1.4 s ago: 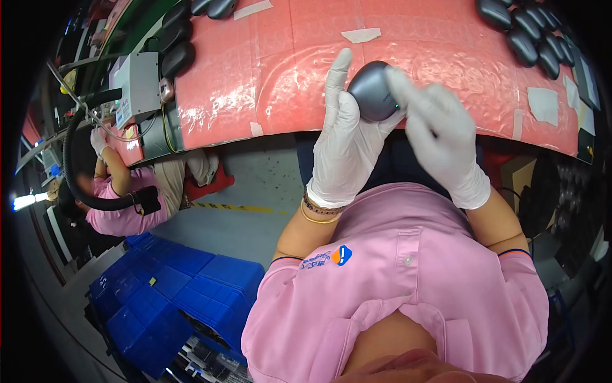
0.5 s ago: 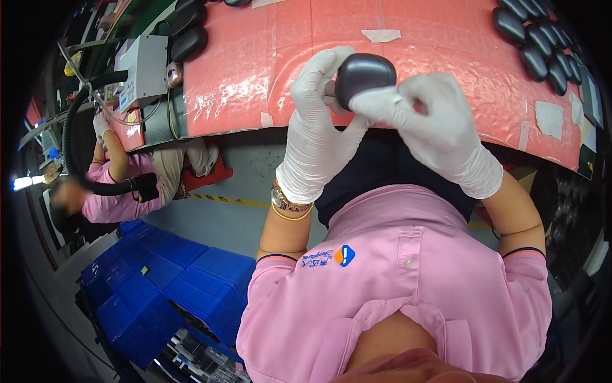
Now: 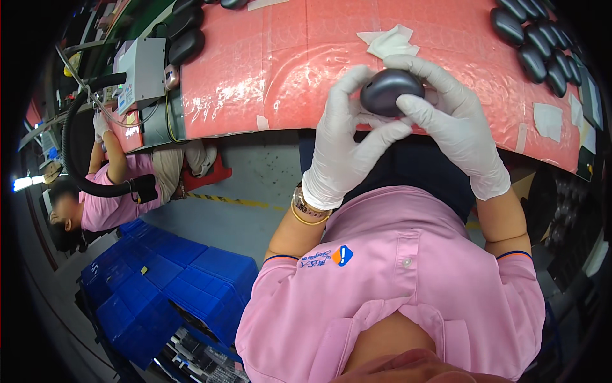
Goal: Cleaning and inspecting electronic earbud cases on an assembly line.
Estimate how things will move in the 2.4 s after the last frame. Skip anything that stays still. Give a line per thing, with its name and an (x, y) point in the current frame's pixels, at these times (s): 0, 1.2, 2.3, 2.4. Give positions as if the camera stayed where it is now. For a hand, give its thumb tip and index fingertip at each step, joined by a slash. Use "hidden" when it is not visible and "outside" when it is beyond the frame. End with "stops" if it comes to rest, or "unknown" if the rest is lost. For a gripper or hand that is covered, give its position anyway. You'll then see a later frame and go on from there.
dark gray earbud case: (392, 93) outside hidden hidden
dark gray earbud case: hidden outside (389, 119) (384, 122)
left hand: (397, 128)/(368, 72) outside (386, 152)/(379, 122) (387, 151)/(378, 122)
right hand: (401, 104)/(387, 67) outside (405, 108)/(383, 87) (406, 109)/(382, 89)

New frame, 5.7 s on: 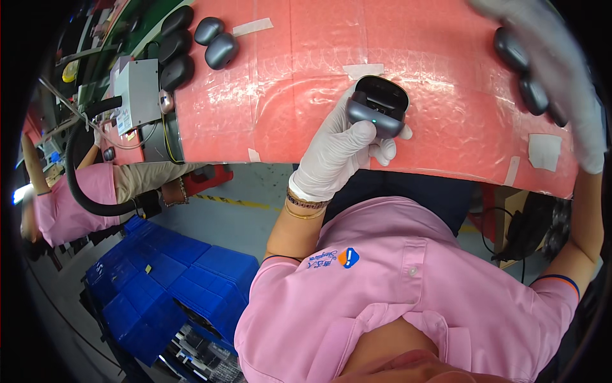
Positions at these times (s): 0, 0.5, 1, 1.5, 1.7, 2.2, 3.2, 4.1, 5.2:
dark gray earbud case: (378, 107) (376, 113) (353, 101) (359, 99) (357, 102) (361, 103) (368, 108) (364, 104) (369, 107)
small white cleaning cloth: hidden (368, 83) (413, 55) (355, 107) (356, 96) (405, 92) (382, 111) (364, 110) (366, 119)
left hand: (367, 125)/(385, 94) (383, 128)/(394, 97) (369, 132)/(330, 63) (376, 131)/(341, 68) (372, 133)/(341, 68) (366, 140)/(347, 70) (385, 139)/(349, 77) (370, 140)/(349, 74) (369, 143)/(354, 75)
right hand: (503, 43)/(487, 14) (403, 92)/(380, 82) (433, 74)/(410, 45) (394, 127)/(359, 104) (387, 125)/(351, 95) (432, 111)/(411, 92) (403, 131)/(379, 101) (399, 138)/(366, 99) (399, 144)/(366, 111)

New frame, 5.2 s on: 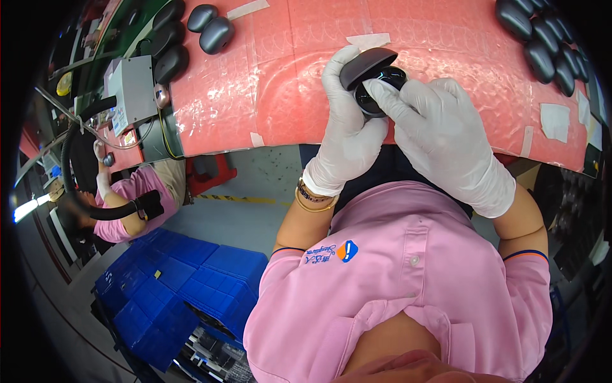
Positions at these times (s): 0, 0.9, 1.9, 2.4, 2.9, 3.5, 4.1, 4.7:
dark gray earbud case: (374, 81) (382, 91) (372, 98) (389, 102) (408, 109) (362, 95) outside outside
small white cleaning cloth: (374, 89) (397, 116) (395, 92) (435, 76) (408, 69) (391, 36) stops
left hand: (377, 120)/(356, 49) (380, 121)/(364, 59) (390, 147)/(373, 67) (394, 130)/(375, 68) (408, 141)/(386, 75) (378, 122)/(319, 72) outside outside
right hand: (410, 117)/(373, 82) (431, 131)/(394, 113) (424, 124)/(397, 92) (450, 96)/(433, 62) (433, 102)/(405, 71) (403, 47)/(375, 16) outside outside/(444, 1)

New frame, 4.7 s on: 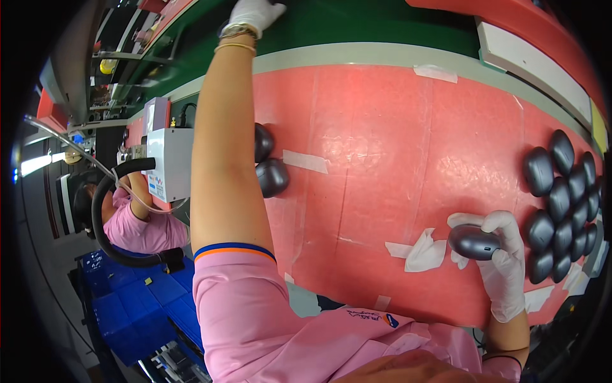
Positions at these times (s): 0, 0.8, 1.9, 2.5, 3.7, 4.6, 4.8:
dark gray earbud case: (474, 242) (478, 223) (508, 242) stops
dark gray earbud case: (290, 24) (322, 54) (351, 347) (383, 335) (204, 236) (377, 305) (381, 302)
dark gray earbud case: (245, 46) (298, 63) (247, 198) stops
small white cleaning cloth: (425, 252) (425, 252) (425, 252) (425, 252) (424, 251) (397, 295) (396, 285)
left hand: (273, 5)/(261, 3) (329, 79)/(312, 36) (339, 367)/(363, 322) (375, 338)/(382, 312) (204, 229)/(204, 225) (379, 316)/(397, 280) (384, 313)/(398, 277)
right hand: (500, 252)/(484, 226) (473, 249)/(486, 202) (365, 335)/(360, 300) (385, 336)/(386, 313) (439, 244)/(430, 235) (427, 294)/(405, 290) (412, 291)/(399, 277)

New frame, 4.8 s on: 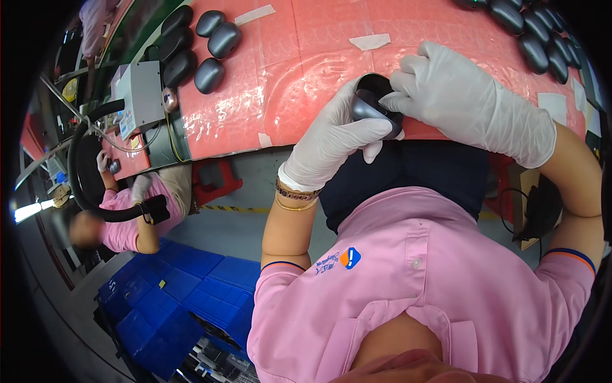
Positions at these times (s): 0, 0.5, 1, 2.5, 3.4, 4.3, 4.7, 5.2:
dark gray earbud case: (377, 106) (370, 104) (374, 94) (379, 95) (391, 104) (370, 105) (370, 101) (371, 97)
small white cleaning cloth: (390, 101) (385, 50) (383, 90) (378, 115) (423, 102) (381, 127) (378, 126) (370, 123)
left hand: (388, 121)/(388, 91) (383, 133)/(389, 94) (387, 126)/(360, 63) (391, 135)/(365, 75) (395, 127)/(379, 75) (394, 125)/(356, 82) (396, 125)/(354, 77) (395, 124)/(351, 72)
right hand: (413, 107)/(390, 96) (410, 74)/(379, 51) (407, 119)/(374, 91) (402, 133)/(375, 113) (439, 97)/(418, 96) (402, 145)/(376, 121) (394, 145)/(371, 117) (388, 141)/(367, 111)

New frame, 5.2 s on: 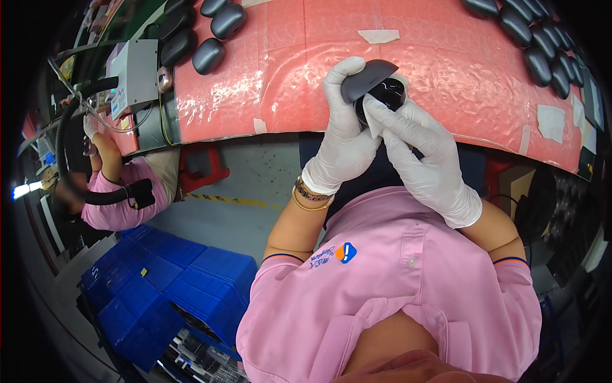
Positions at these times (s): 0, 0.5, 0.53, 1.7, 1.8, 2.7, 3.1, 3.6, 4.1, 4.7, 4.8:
dark gray earbud case: (375, 90) (373, 91) (374, 91) (379, 94) (379, 94) (378, 100) (384, 96) (380, 97) (383, 100) (388, 100) (389, 101)
small white cleaning cloth: (373, 115) (415, 83) (415, 84) (443, 78) (443, 79) (391, 96) (407, 90) (388, 100) (387, 102) (398, 96) (400, 96)
left hand: (396, 119)/(358, 63) (386, 130)/(360, 59) (386, 131)/(361, 59) (392, 133)/(371, 55) (392, 134)/(371, 55) (398, 129)/(374, 72) (397, 123)/(378, 69) (395, 126)/(373, 68) (404, 128)/(375, 69) (406, 127)/(381, 70) (404, 128)/(382, 73)
right hand: (388, 135)/(371, 103) (427, 113)/(409, 82) (426, 111)/(408, 80) (454, 96)/(439, 71) (455, 97)/(438, 72) (403, 125)/(394, 95) (419, 113)/(417, 93) (405, 129)/(388, 99) (407, 132)/(387, 102) (413, 125)/(400, 91) (416, 125)/(405, 91)

